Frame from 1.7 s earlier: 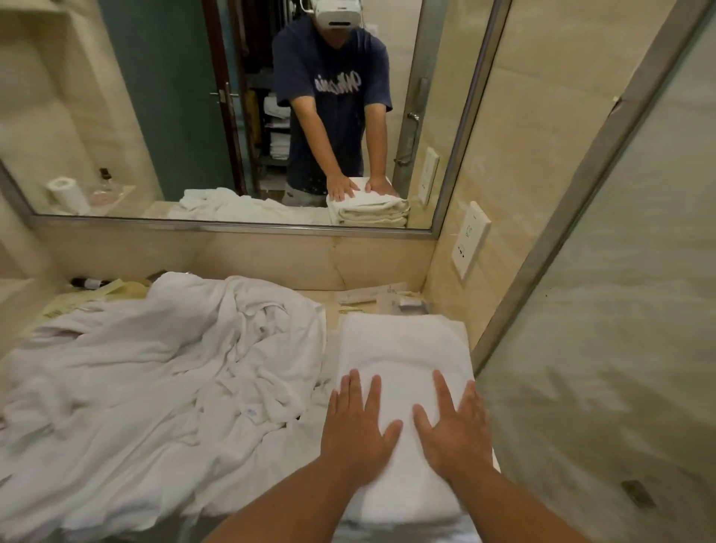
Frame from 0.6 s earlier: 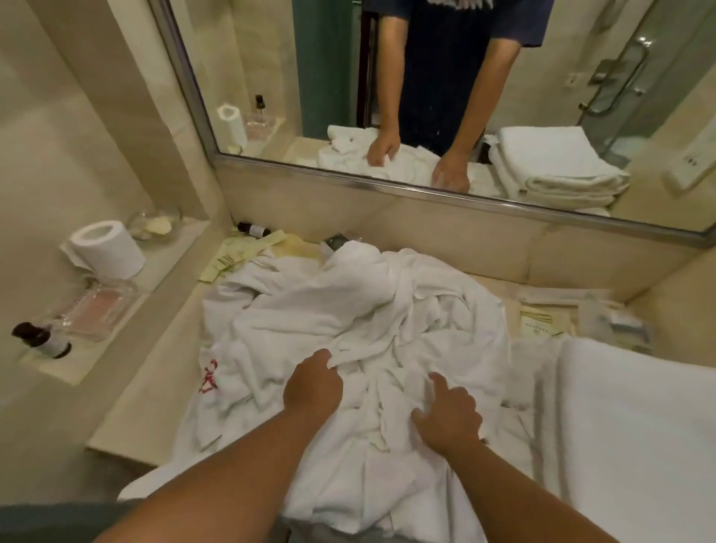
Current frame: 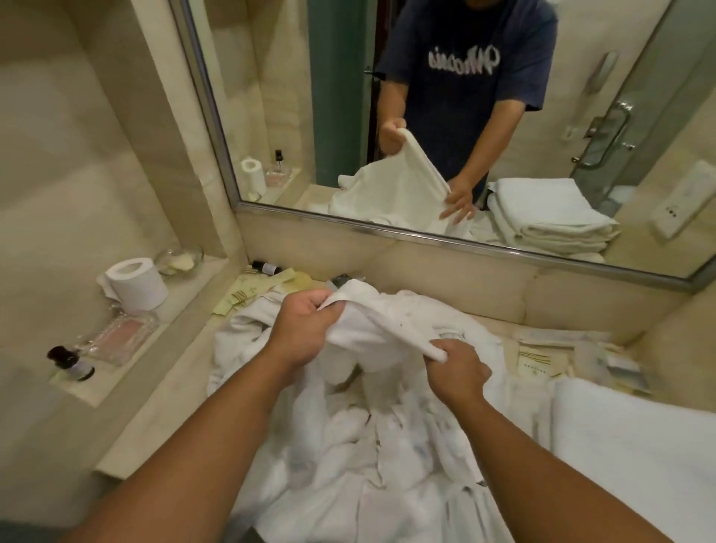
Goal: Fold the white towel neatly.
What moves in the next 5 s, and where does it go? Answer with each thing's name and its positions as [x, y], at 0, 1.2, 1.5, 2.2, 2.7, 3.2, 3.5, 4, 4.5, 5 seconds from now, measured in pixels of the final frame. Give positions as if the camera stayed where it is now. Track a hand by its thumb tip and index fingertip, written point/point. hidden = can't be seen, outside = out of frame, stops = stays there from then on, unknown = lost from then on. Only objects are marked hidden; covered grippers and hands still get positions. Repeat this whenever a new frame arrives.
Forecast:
white towel with red flower emblem: [364, 347] [381, 337] [360, 305] [386, 352] [398, 320] [409, 383] [398, 401] [385, 381] [401, 393] [407, 385]
left hand: [344, 299]/[348, 307] [395, 278]/[394, 269] [319, 204]/[311, 199] [413, 292]/[412, 277] [344, 193]/[343, 194] [457, 358]/[438, 360] [398, 338]/[399, 346] [380, 288]/[382, 291] [442, 357]/[397, 293] [414, 310]/[403, 284]
right hand: [434, 353]/[425, 358] [391, 317]/[396, 303] [436, 315]/[428, 323] [394, 280]/[406, 282] [513, 339]/[497, 335] [462, 310]/[443, 318] [441, 297]/[422, 299] [392, 371]/[397, 343] [419, 337]/[420, 325] [445, 303]/[420, 312]

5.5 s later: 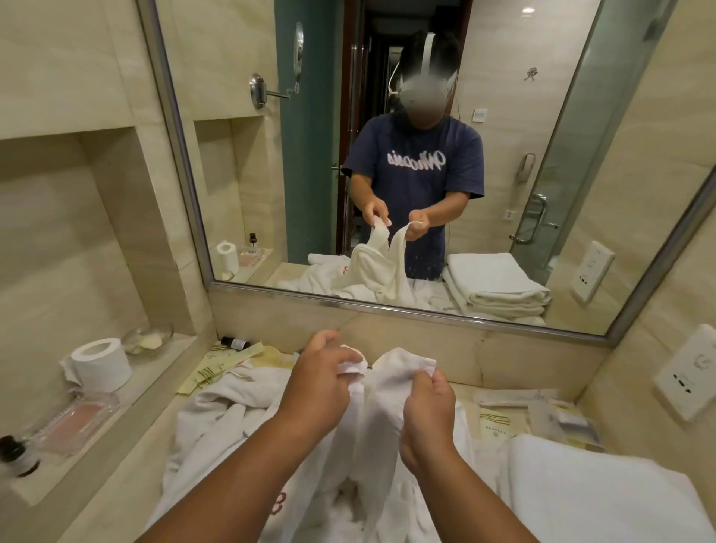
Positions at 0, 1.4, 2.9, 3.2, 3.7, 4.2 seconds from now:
white towel with red flower emblem: [364, 442] [375, 485] [389, 525] outside outside outside
left hand: [350, 375]/[360, 362] [390, 383]/[389, 384] [390, 475]/[401, 468] [374, 513]/[365, 484] outside outside
right hand: [420, 371]/[405, 361] [400, 371]/[387, 398] [471, 389]/[456, 405] [524, 445]/[535, 504] outside outside

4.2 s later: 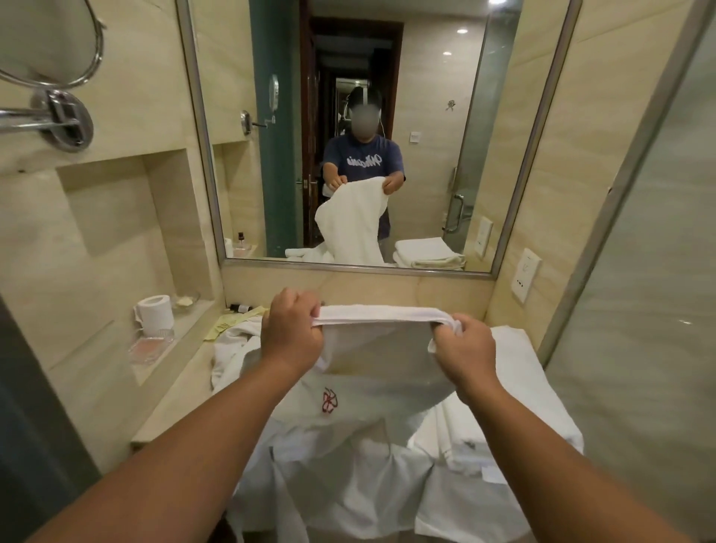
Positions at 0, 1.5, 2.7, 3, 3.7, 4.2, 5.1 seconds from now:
white towel with red flower emblem: [364, 381] [394, 400] [409, 369] [417, 382] outside outside [445, 468]
left hand: [304, 323]/[314, 316] [415, 293]/[396, 310] [343, 304]/[336, 296] [306, 311]/[311, 308] [208, 324]/[227, 287] [133, 430]/[179, 374] [374, 281]/[397, 284]
right hand: [440, 323]/[439, 340] [393, 350]/[407, 347] [467, 317]/[475, 322] [469, 324]/[485, 330] [530, 399]/[544, 394] [685, 483]/[667, 520] [489, 328]/[475, 320]

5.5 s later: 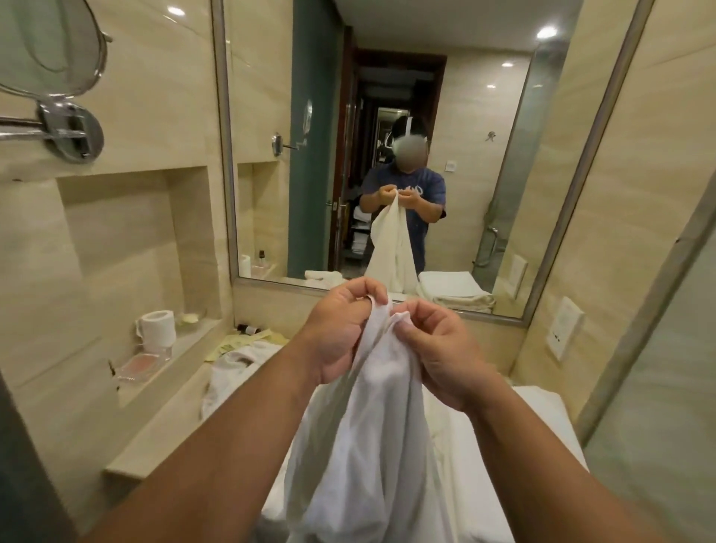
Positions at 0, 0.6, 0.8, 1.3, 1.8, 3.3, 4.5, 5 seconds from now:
white towel with red flower emblem: [364, 448] [366, 343] [377, 337] [386, 325] [384, 327] [384, 342] [387, 443] [364, 514]
left hand: [380, 305]/[390, 304] [380, 285]/[385, 276] [389, 276]/[395, 270] [399, 270]/[401, 273] [393, 265]/[398, 266] [391, 264]/[392, 269] [413, 381]/[394, 370] [338, 434]/[312, 452]
right hand: [393, 319]/[385, 322] [388, 265]/[392, 275] [395, 265]/[397, 273] [400, 273]/[404, 277] [393, 273]/[399, 275] [396, 266]/[401, 269] [419, 295]/[425, 303] [500, 277]/[491, 276]

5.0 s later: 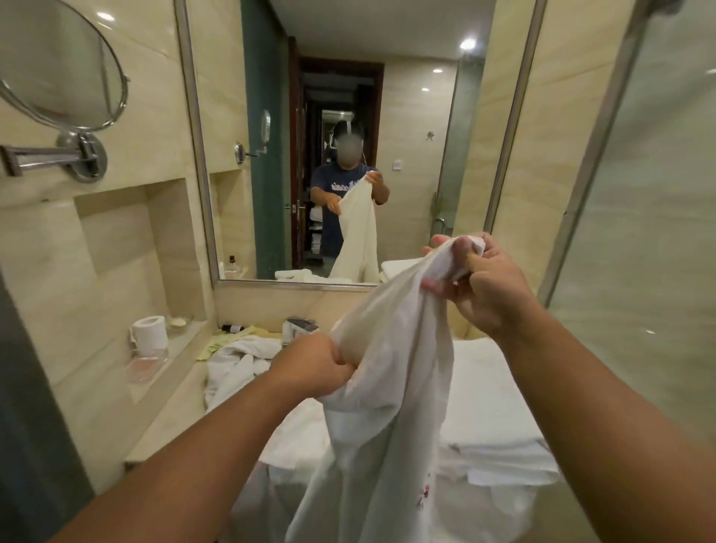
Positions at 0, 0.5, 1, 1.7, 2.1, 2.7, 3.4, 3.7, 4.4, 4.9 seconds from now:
white towel with red flower emblem: [386, 403] [382, 421] [416, 415] [437, 393] [430, 387] [436, 394] [391, 391] [376, 387] [353, 383] [349, 384]
left hand: [357, 365]/[339, 381] [297, 311]/[324, 314] [340, 366]/[301, 345] [352, 374]/[361, 357] [374, 360]/[367, 325] [340, 309]/[337, 323] [348, 260]/[339, 267] [328, 246]/[325, 258] [310, 246]/[309, 258] [317, 255]/[313, 264]
right hand: [455, 238]/[449, 239] [490, 283]/[488, 286] [508, 269]/[504, 276] [496, 247]/[481, 256] [503, 235]/[485, 246] [524, 253]/[513, 264] [507, 274]/[490, 281] [482, 308]/[487, 279] [452, 336]/[439, 338] [454, 354]/[437, 361]

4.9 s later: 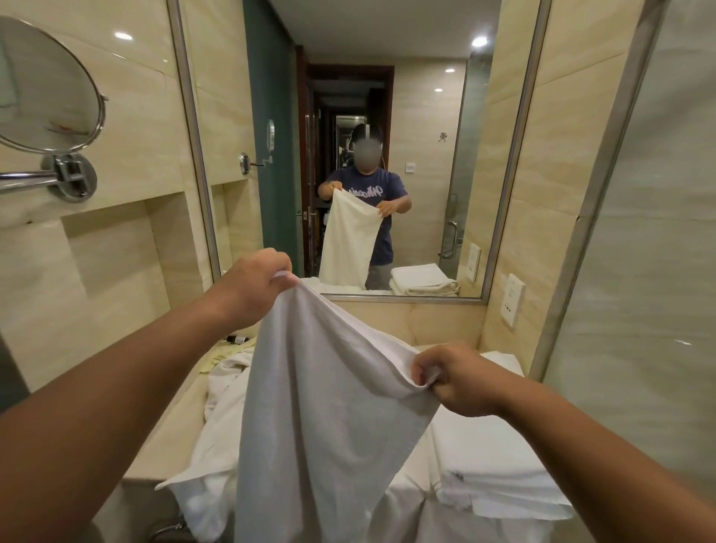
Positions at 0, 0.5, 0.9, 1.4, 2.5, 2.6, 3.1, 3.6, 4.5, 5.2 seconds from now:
white towel with red flower emblem: [324, 414] [353, 411] [369, 403] [364, 390] [342, 430] [346, 437] [342, 412] [359, 312] [349, 376] [347, 472]
left hand: [294, 273]/[289, 283] [304, 296]/[264, 304] [307, 281]/[287, 254] [304, 245]/[296, 260] [269, 330]/[263, 318] [248, 319]/[250, 316] [271, 249]/[262, 246] [309, 185]/[301, 179] [289, 311]/[289, 309] [275, 440]/[268, 439]
right hand: [443, 380]/[422, 389] [449, 307]/[458, 328] [455, 294]/[454, 292] [453, 304]/[447, 283] [443, 329]/[434, 333] [440, 318]/[424, 314] [476, 257]/[464, 256] [456, 188]/[447, 190] [417, 311]/[411, 314] [431, 451]/[426, 459]

